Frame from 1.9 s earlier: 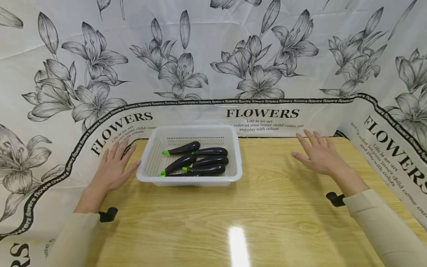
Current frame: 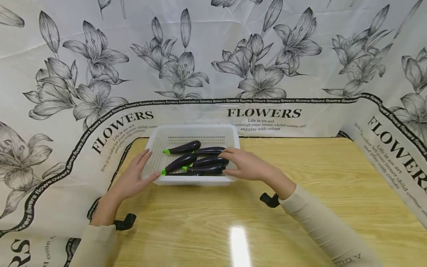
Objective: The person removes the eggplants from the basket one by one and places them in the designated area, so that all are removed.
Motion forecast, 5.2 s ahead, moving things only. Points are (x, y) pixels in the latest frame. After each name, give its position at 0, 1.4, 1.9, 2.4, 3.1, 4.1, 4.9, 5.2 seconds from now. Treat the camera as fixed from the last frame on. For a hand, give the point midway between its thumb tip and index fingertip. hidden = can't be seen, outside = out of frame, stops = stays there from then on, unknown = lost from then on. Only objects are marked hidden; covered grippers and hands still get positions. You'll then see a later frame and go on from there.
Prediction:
dark purple eggplant with green stem: (206, 169) (205, 163) (206, 166) (208, 158) (238, 145) (264, 152) (255, 159) (253, 158)
right hand: (227, 163) (219, 174) (216, 166) (223, 159) (249, 146) (274, 153) (264, 162) (263, 163)

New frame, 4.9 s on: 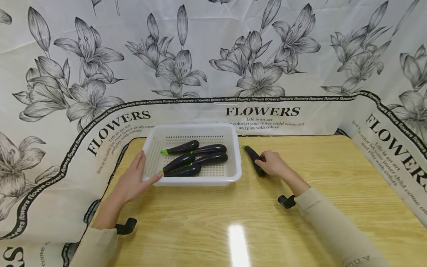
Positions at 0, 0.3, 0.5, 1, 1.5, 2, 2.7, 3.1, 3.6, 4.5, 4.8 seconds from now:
dark purple eggplant with green stem: (256, 160) (254, 159) (254, 160) (260, 169) stops
dark purple eggplant with green stem: (210, 158) (210, 158) (210, 158) (210, 158) (210, 158) (210, 158) (208, 158) (206, 159) (205, 162) (206, 154) (212, 149)
right hand: (263, 161) (262, 162) (262, 161) (266, 152) (252, 149) (232, 150) (215, 156) (217, 159) (218, 162) (220, 158) (226, 154)

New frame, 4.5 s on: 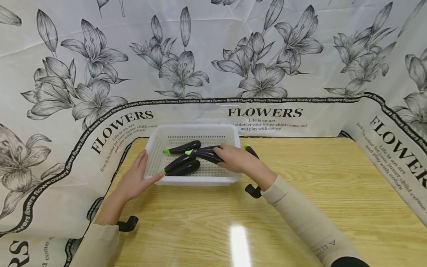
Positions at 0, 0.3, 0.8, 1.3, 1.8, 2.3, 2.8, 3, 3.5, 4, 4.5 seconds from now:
dark purple eggplant with green stem: (206, 154) (212, 149) (241, 147) (270, 152) (274, 158) (272, 160) (273, 162) stops
right hand: (222, 158) (228, 155) (251, 154) (276, 159) (280, 162) (276, 161) (277, 156) (279, 156) (268, 151) (236, 150) (227, 150)

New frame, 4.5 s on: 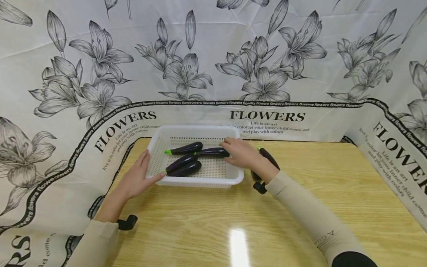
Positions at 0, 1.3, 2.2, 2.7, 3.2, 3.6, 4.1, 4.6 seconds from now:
dark purple eggplant with green stem: (213, 152) (210, 156) (210, 151) (218, 145) (235, 146) (245, 150) (274, 147) (286, 154)
right hand: (228, 152) (225, 161) (226, 155) (233, 151) (250, 153) (259, 155) (285, 153) (297, 158)

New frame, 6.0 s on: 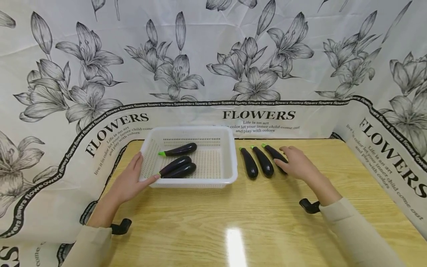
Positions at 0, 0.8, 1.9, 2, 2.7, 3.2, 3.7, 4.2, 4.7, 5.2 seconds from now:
dark purple eggplant with green stem: (181, 171) (181, 171) (180, 172) (179, 172) (191, 173) (193, 168) (204, 157) (224, 152) (236, 156) (267, 160)
right hand: (283, 154) (231, 160) (191, 169) (190, 170) (208, 175) (209, 171) (219, 164) (237, 159) (248, 163) (278, 165)

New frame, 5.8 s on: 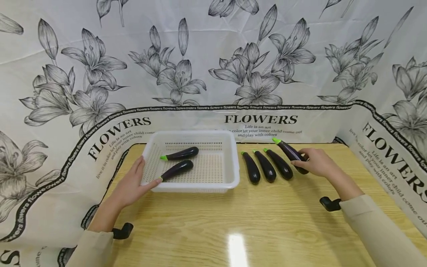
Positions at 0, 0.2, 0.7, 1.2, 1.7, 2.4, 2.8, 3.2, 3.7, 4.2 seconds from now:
right hand: (300, 157) (301, 157) (303, 160) (303, 161) (301, 154) (267, 154) (242, 156) (219, 168) (194, 171) (181, 169)

